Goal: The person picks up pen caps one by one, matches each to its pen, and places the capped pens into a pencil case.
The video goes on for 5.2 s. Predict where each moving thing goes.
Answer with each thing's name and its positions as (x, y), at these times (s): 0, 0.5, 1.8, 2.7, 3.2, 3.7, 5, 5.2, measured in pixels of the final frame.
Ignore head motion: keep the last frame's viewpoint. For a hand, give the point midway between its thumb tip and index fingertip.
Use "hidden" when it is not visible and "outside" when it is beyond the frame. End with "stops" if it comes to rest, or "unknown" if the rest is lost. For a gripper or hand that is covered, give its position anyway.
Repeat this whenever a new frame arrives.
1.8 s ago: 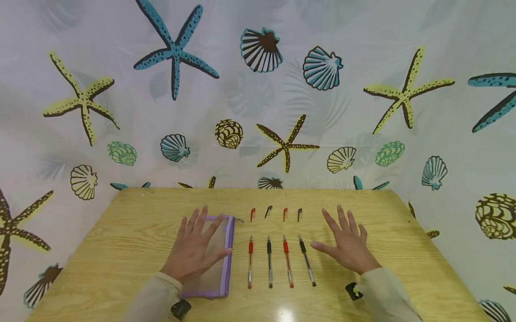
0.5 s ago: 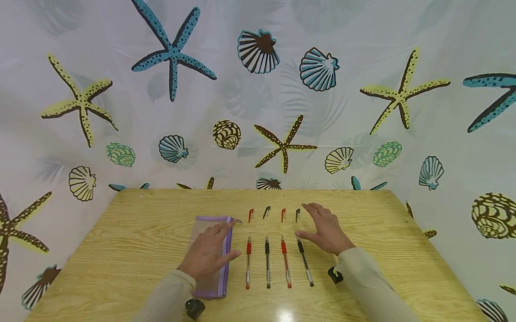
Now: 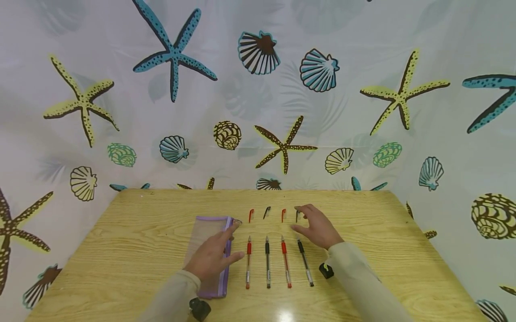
left hand: (244, 235) (247, 236) (251, 246) (253, 250) (251, 250) (249, 249) (252, 253) (253, 253)
right hand: (292, 214) (287, 211) (273, 205) (264, 204) (259, 204) (255, 205) (252, 209) (252, 211)

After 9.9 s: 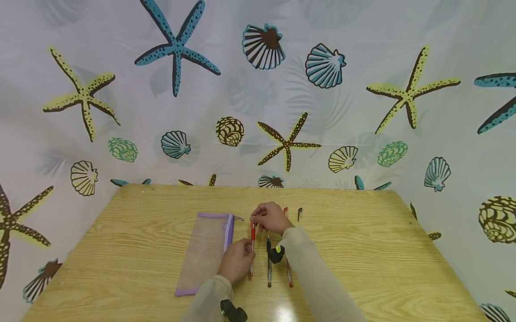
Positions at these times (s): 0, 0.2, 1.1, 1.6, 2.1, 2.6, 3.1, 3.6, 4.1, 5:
left hand: (256, 243) (256, 242) (257, 243) (258, 242) (258, 243) (257, 243) (257, 243) (256, 242) (251, 235) (250, 230)

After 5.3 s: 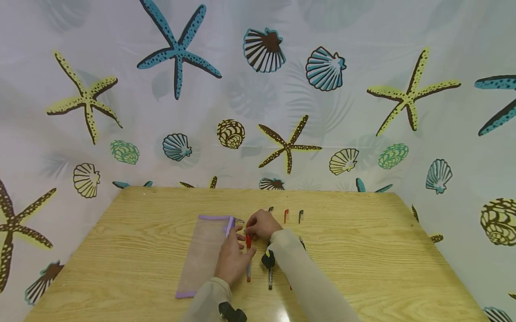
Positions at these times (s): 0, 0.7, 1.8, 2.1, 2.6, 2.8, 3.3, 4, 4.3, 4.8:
left hand: (251, 233) (251, 233) (255, 235) (258, 236) (264, 239) (266, 241) (270, 246) (269, 248) stops
right hand: (248, 227) (247, 228) (252, 220) (255, 217) (261, 212) (264, 210) (269, 206) stops

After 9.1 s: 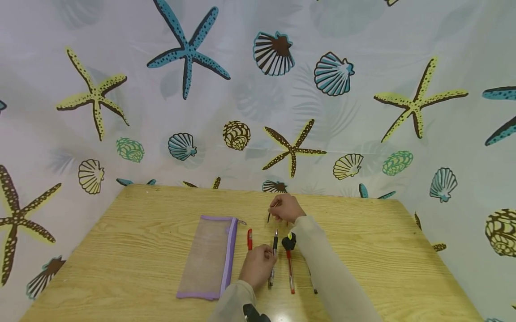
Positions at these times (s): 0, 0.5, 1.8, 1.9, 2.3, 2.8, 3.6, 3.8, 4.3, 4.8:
black pen cap: (269, 216) (273, 216) (276, 223) (276, 224) (275, 226) stops
right hand: (270, 207) (273, 206) (276, 213) (276, 213) (274, 217) stops

